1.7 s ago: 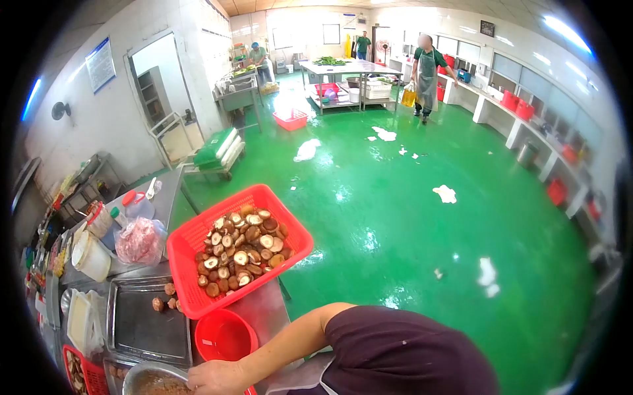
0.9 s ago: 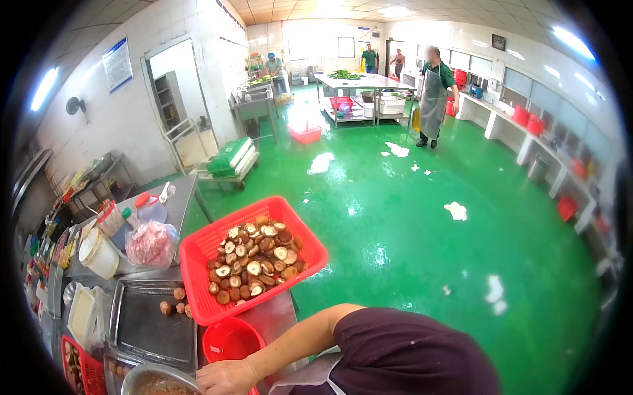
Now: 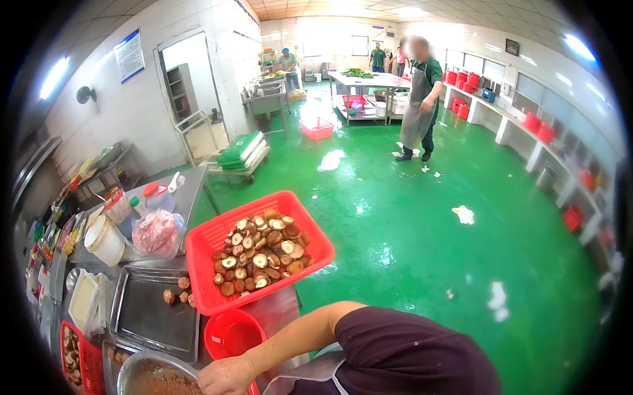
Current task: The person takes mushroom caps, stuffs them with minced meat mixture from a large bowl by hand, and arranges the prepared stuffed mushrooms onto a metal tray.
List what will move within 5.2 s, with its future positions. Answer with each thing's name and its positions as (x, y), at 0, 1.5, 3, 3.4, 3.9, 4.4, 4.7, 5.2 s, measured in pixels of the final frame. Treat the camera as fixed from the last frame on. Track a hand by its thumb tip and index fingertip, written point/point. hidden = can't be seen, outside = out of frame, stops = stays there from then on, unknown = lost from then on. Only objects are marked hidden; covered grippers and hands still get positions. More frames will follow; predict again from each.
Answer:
shiitake mushroom cap: hidden outside hidden hidden (231, 349) (172, 308) stops
left hand: (234, 392)/(228, 383) outside outside/(195, 381) (222, 343)/(226, 331) (203, 342)/(217, 329) (159, 307)/(169, 304) (167, 308)/(175, 309) (160, 307)/(161, 308)
right hand: outside/(220, 394) outside outside (230, 354)/(217, 341) (214, 344)/(200, 337) (228, 265)/(221, 267) (239, 243)/(239, 254) (238, 245)/(238, 251)

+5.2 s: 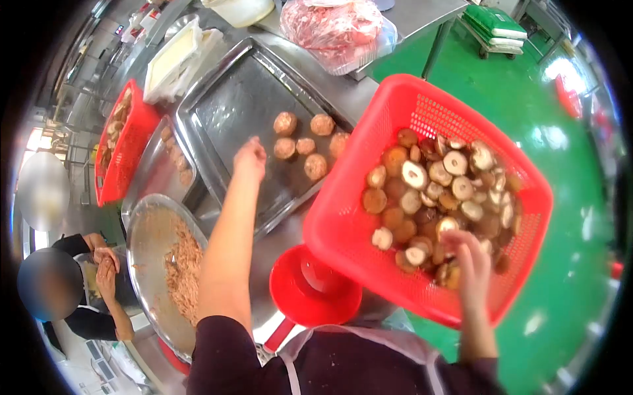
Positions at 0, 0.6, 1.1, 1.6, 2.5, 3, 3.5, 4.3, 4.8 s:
shiitake mushroom cap: hidden hidden hidden (350, 337) (211, 373) (253, 365) (248, 378) (184, 362) (184, 366)
left hand: (255, 137)/(256, 138) (155, 285)/(154, 279) (260, 326)/(257, 306) (274, 348)/(290, 324) (225, 372)/(212, 359) (259, 372)/(253, 361) (259, 379)/(255, 369) (179, 361)/(180, 353) (180, 366)/(177, 356)
right hand: (461, 244)/(448, 237) (436, 279)/(434, 268) (403, 250)/(406, 231) (353, 348)/(342, 310) (209, 378)/(201, 378) (329, 383)/(330, 383) (251, 387)/(249, 387) (222, 375)/(223, 370) (223, 324)/(220, 319)

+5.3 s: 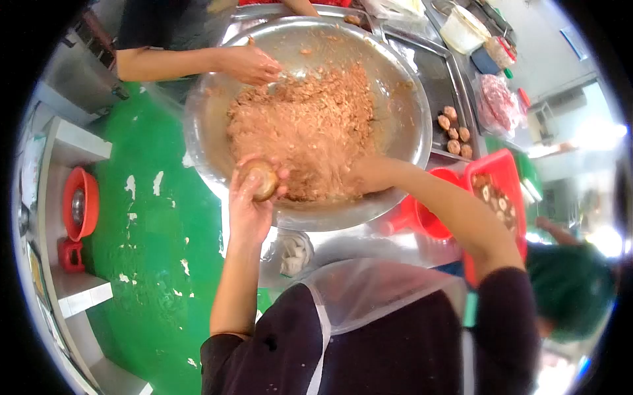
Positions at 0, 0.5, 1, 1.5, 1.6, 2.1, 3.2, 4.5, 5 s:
shiitake mushroom cap: (258, 180) (323, 166) (347, 162) (360, 166) (363, 168) (364, 168) (366, 182) (382, 186) (377, 192)
left hand: (251, 171)/(257, 156) (304, 154)/(325, 148) (324, 140)/(351, 139) (355, 151)/(358, 143) (364, 157)/(363, 146) (360, 163)/(362, 150) (355, 166)/(371, 157) (363, 171)/(386, 163) (355, 169)/(388, 176)
right hand: (359, 189)/(350, 186) (402, 119)/(386, 116) (352, 157)/(350, 145) (372, 165)/(370, 147) (379, 160)/(377, 145) (434, 133)/(426, 124) (370, 172)/(363, 148) (381, 184)/(371, 157) (459, 144)/(437, 120)

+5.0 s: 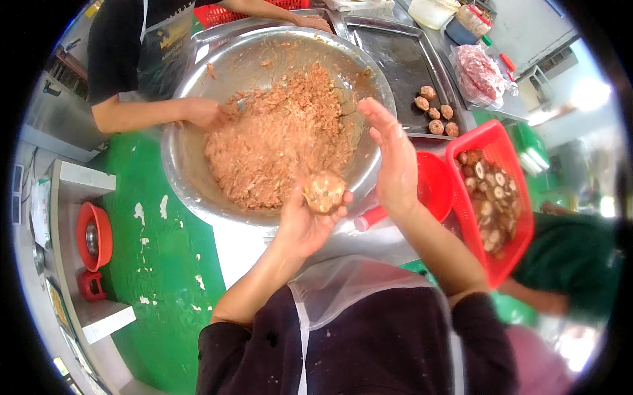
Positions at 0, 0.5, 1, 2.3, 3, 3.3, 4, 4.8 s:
shiitake mushroom cap: (324, 192) (332, 207) hidden hidden (460, 177) (446, 150) (426, 116) (423, 121)
left hand: (299, 173)/(333, 173) (315, 169)/(344, 172) (316, 177)/(338, 173) (361, 175)/(387, 173) (447, 156)/(461, 164) (459, 149)/(464, 152) (422, 100)/(422, 113) (442, 93)/(437, 94)
right hand: (391, 125)/(367, 105) (307, 180)/(288, 167) (306, 214)/(299, 177) (364, 183)/(356, 149) (481, 134)/(451, 129) (460, 161)/(455, 140) (506, 192)/(506, 183) (507, 216)/(508, 208)

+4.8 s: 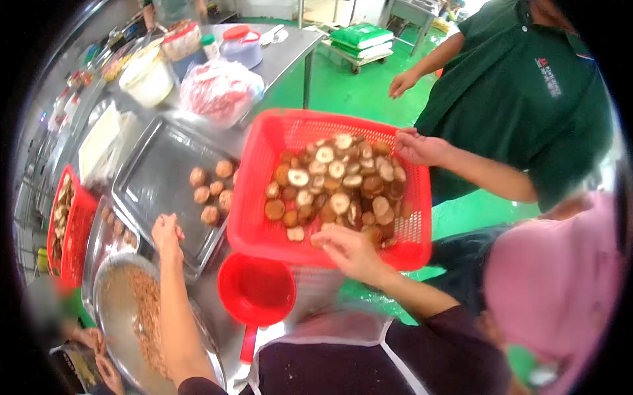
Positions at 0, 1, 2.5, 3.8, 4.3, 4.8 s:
shiitake mushroom cap: hidden hidden outside outside outside (195, 392)
left hand: (172, 214)/(170, 224) (279, 308)/(271, 288) outside outside/(173, 394) (179, 390)/(179, 378) (179, 387)/(177, 372)
right hand: (327, 245)/(319, 238) (336, 202)/(333, 199) (190, 347)/(192, 343) outside outside (194, 391)/(186, 391)

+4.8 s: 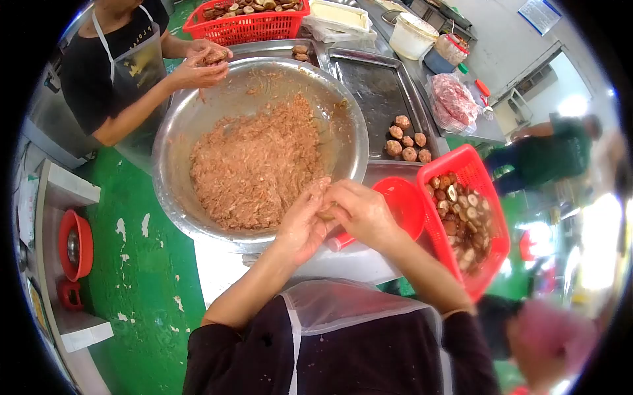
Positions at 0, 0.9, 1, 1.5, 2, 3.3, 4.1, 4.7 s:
shiitake mushroom cap: (327, 210) (320, 205) (320, 211) (317, 209) (276, 195) (273, 197) (309, 203) (318, 204)
left hand: (315, 189)/(330, 180) (327, 210)/(326, 189) (327, 210)/(326, 190) (311, 197)/(319, 187) (269, 191)/(281, 181) (256, 191)/(272, 178) (296, 204)/(307, 185) (305, 198)/(318, 186)
right hand: (333, 209)/(330, 199) (331, 201)/(325, 187) (329, 208)/(317, 195) (333, 200)/(325, 193) (332, 148)/(333, 139) (281, 189)/(281, 184) (307, 209)/(299, 187) (331, 197)/(321, 169)

